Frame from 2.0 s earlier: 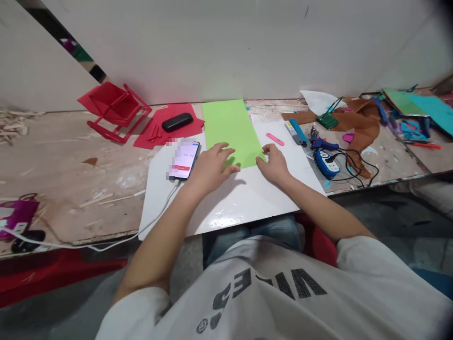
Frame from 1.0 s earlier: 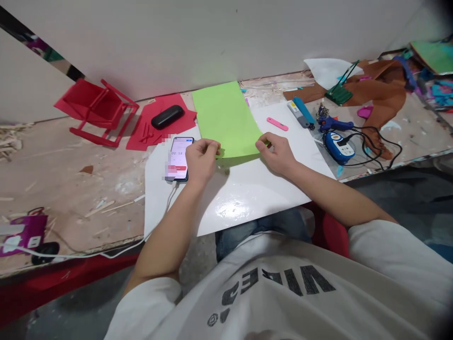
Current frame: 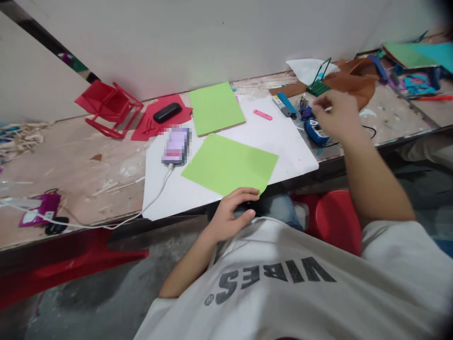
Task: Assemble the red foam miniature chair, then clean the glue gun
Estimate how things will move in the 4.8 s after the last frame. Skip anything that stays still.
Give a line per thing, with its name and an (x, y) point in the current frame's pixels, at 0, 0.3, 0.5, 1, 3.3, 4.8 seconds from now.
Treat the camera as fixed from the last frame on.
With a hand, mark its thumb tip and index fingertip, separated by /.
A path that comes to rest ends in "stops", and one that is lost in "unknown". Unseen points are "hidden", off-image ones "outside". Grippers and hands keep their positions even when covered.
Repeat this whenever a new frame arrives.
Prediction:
lime green foam sheet: (230, 166) (239, 158) stops
dark blue hot glue gun: (306, 110) (308, 111) (308, 105) (243, 89) (220, 129) (214, 122)
left hand: (255, 212)/(260, 200) (284, 204)/(288, 183) (277, 203)/(284, 187) (227, 116)/(225, 123) unknown
right hand: (310, 109)/(311, 108) (308, 100)/(320, 105) (311, 114)/(318, 106) (244, 102)/(241, 94) (231, 139)/(229, 124) (278, 100)/(285, 100)

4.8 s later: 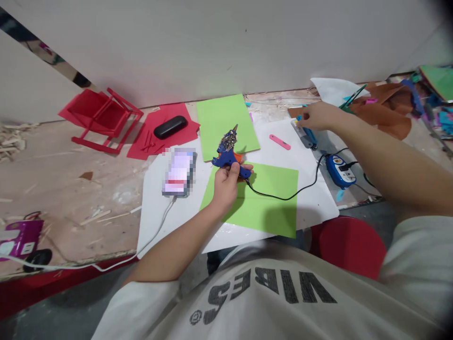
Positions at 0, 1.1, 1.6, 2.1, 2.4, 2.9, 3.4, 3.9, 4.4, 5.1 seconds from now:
dark blue hot glue gun: (228, 156) (225, 153) (220, 150) (206, 151) (193, 150) (205, 153) (220, 157) (212, 152) (218, 153) (222, 154)
light blue utility knife: (309, 132) (304, 125) (317, 123) (240, 167) (231, 165) (238, 168) (246, 169) (250, 154) (246, 162) (251, 155)
left hand: (240, 158)/(243, 163) (242, 157)/(239, 158) (240, 158)/(235, 156) (233, 151)/(226, 156) (230, 148)/(218, 159) (240, 155)/(225, 164) (246, 159)/(236, 168) (215, 152)/(231, 165) (222, 158)/(238, 169) (226, 155)/(240, 172)
right hand: (297, 124)/(304, 123) (307, 130)/(310, 125) (310, 125)/(313, 123) (245, 167)/(240, 164) (244, 166)/(239, 152) (236, 172)/(240, 174) (245, 161)/(241, 175) (250, 160)/(252, 156) (248, 169)/(243, 150) (251, 162)/(249, 147)

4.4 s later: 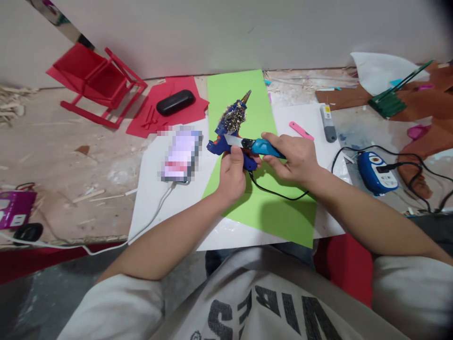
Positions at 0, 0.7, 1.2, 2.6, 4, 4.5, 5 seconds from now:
dark blue hot glue gun: (228, 134) (232, 135) (232, 134) (233, 135) (242, 136) (230, 135) (228, 130)
light blue utility knife: (263, 147) (269, 139) (272, 137) (284, 119) (367, 42) (403, 21) outside
white fabric scrap: (382, 71) (382, 71) (382, 71) (382, 71) (405, 74) (370, 49) (373, 16)
left hand: (232, 139)/(250, 157) (239, 136)/(252, 161) (235, 135)/(251, 160) (239, 131)/(248, 158) (261, 144)/(255, 149) (261, 146)/(250, 152) (259, 141)/(246, 144)
right hand: (263, 158)/(258, 135) (268, 149)/(265, 132) (270, 147)/(268, 130) (290, 121)/(276, 136) (347, 72)/(379, 42) (385, 54)/(393, 32) (404, 1)/outside

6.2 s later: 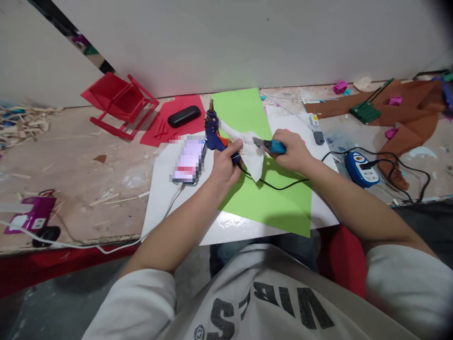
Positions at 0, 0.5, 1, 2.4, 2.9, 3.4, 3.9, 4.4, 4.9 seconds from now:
dark blue hot glue gun: (214, 134) (213, 136) hidden (212, 139) (229, 139) (234, 144) (232, 143) (229, 140) (233, 141)
light blue utility knife: (275, 146) (269, 149) (291, 138) (274, 128) (272, 140) (260, 152) (268, 142) stops
white fabric scrap: (248, 151) (246, 137) hidden (257, 145) stops
right hand: (267, 152)/(276, 150) (275, 150)/(274, 147) (288, 145)/(293, 145) (272, 139)/(272, 129) (264, 142)/(267, 143) (249, 155)/(259, 153) (257, 143)/(264, 147) (260, 149)/(264, 151) (257, 148)/(265, 147)

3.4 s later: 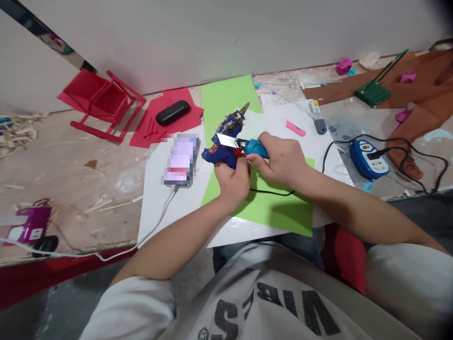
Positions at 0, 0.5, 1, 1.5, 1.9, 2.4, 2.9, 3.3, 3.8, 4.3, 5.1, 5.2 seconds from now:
dark blue hot glue gun: (225, 141) (223, 140) (217, 137) (222, 137) (224, 137) (207, 128) (218, 128) stops
light blue utility knife: (255, 147) (263, 135) (262, 139) (263, 138) (265, 133) (276, 130) (278, 139) (288, 130) (297, 125) (289, 150) (306, 145) (307, 138)
white fabric scrap: (257, 129) (257, 129) (257, 129) (257, 129) (257, 129) (257, 129) (257, 129) (257, 129) (251, 139) (253, 137) stops
left hand: (244, 154)/(244, 172) (245, 151)/(239, 169) (245, 149)/(235, 166) (244, 157)/(234, 171) (242, 158)/(234, 168) (225, 138)/(222, 144) (232, 141)/(227, 142) (233, 139)/(228, 141) stops
right hand: (242, 152)/(255, 148) (250, 138)/(260, 141) (253, 145)/(260, 145) (250, 143)/(261, 142) (252, 138)/(265, 135) (270, 128)/(281, 143) (268, 138)/(287, 138) (273, 133)/(290, 128) (297, 133)/(295, 123) (291, 153)/(283, 146) (309, 146)/(305, 145) (310, 141)/(309, 142)

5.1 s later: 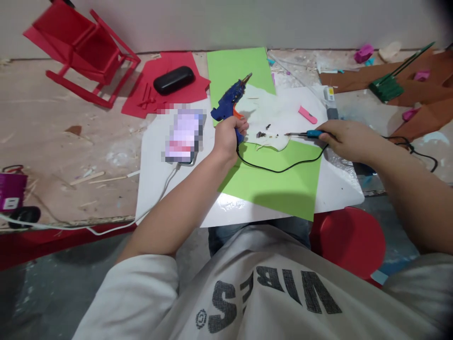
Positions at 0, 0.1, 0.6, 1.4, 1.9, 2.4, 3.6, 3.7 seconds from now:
dark blue hot glue gun: (229, 102) (230, 103) (230, 102) (227, 103) (229, 102) (237, 100) (257, 110) (254, 113)
light blue utility knife: (314, 134) (317, 127) (314, 108) (294, 135) (309, 138) (325, 91) (328, 90) (313, 105)
white fabric scrap: (265, 118) (266, 117) (260, 109) (270, 121) stops
left hand: (243, 117)/(239, 118) (244, 117)/(240, 119) (243, 117)/(238, 119) (241, 117)/(238, 118) (243, 116)/(238, 118) (250, 117)/(241, 125) (263, 118)/(256, 128) (266, 124)/(258, 132)
right hand: (318, 135)/(312, 134) (320, 130)/(318, 132) (319, 106)/(319, 119) (296, 128)/(302, 139) (315, 132)/(318, 142) (316, 103)/(313, 108) (324, 103)/(287, 101) (320, 114)/(288, 106)

